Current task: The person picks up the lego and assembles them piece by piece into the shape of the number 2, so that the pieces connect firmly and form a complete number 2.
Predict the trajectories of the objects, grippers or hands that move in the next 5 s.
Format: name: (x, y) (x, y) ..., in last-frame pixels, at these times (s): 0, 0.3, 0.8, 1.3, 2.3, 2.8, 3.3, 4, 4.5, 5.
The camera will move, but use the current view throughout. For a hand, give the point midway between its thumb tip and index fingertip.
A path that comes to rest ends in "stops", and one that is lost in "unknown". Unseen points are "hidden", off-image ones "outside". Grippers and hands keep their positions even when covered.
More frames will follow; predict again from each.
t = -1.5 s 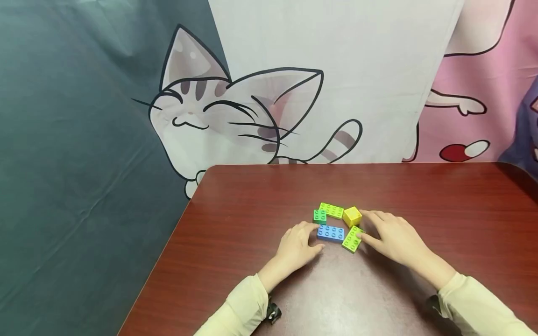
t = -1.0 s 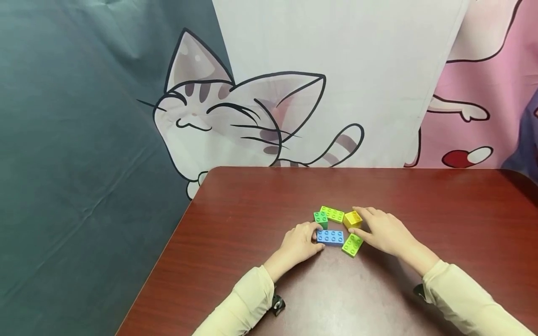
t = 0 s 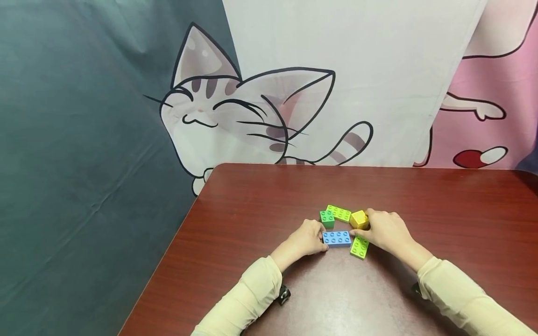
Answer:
yellow square lego brick: (359, 219) (358, 218) (358, 215) (358, 220) (337, 229) (333, 230) (331, 233) stops
right hand: (360, 226) (360, 222) (359, 220) (358, 225) (339, 237) (336, 238) (332, 236) stops

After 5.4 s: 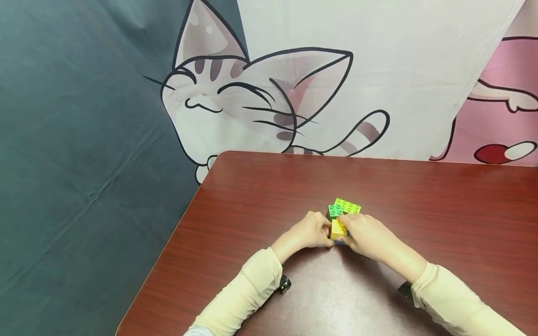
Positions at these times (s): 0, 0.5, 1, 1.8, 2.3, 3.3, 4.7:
blue rectangular lego brick: (340, 243) (343, 242) (347, 239) stops
left hand: (331, 243) (335, 241) (336, 240) (336, 233) stops
right hand: (339, 235) (339, 235) (340, 234) (340, 234) (355, 224) (356, 210) (357, 210)

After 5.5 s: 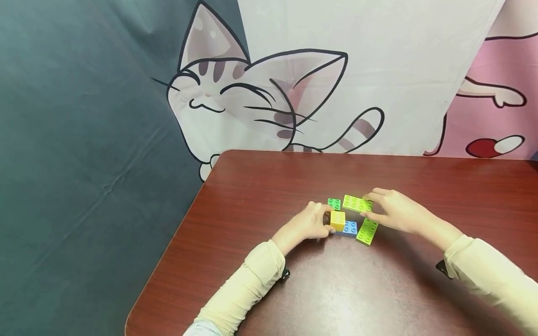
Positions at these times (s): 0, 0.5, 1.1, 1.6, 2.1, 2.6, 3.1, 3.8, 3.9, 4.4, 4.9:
lime green flat lego plate: (357, 204) (350, 213) (344, 217) (342, 217) (343, 216) (344, 215) (345, 215) stops
left hand: (334, 228) (334, 228) (332, 227) (337, 219) (343, 215) (342, 219) stops
right hand: (364, 211) (356, 220) (350, 222) (350, 222) (351, 222) (352, 223) (352, 223) (348, 198) (343, 196) (330, 202) (329, 206)

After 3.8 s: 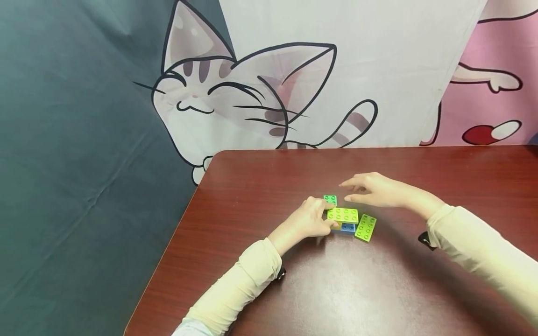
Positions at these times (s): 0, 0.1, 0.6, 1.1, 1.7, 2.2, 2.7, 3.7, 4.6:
green square lego brick: (330, 201) (330, 201) (330, 201) (332, 199) (332, 200) (331, 199) (334, 192) (356, 191) (359, 209)
right hand: (343, 196) (338, 194) (325, 201) (324, 205) (328, 203) (326, 202) (333, 197) (354, 196) (356, 213)

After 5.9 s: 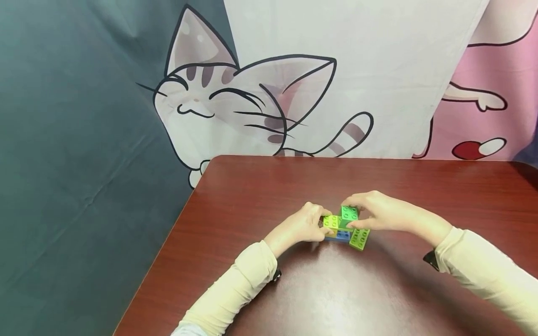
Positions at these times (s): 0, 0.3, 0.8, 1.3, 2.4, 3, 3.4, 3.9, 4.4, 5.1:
right hand: (346, 220) (345, 221) (344, 222) (345, 222) (357, 230) (362, 235) (362, 235) (361, 239) (363, 241) (370, 245)

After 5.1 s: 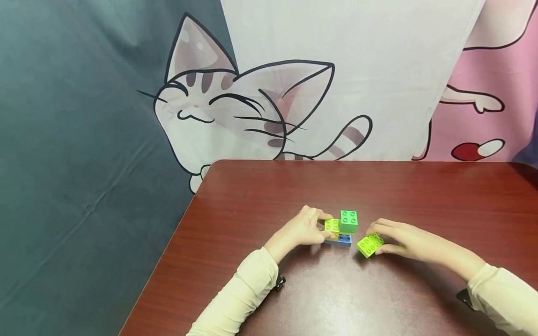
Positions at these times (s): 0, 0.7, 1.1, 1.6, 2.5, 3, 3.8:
lime green flat lego plate: (370, 245) (373, 228) (363, 216) (346, 210) (339, 215) stops
right hand: (371, 248) (378, 233) (368, 220) (351, 215) (343, 219) stops

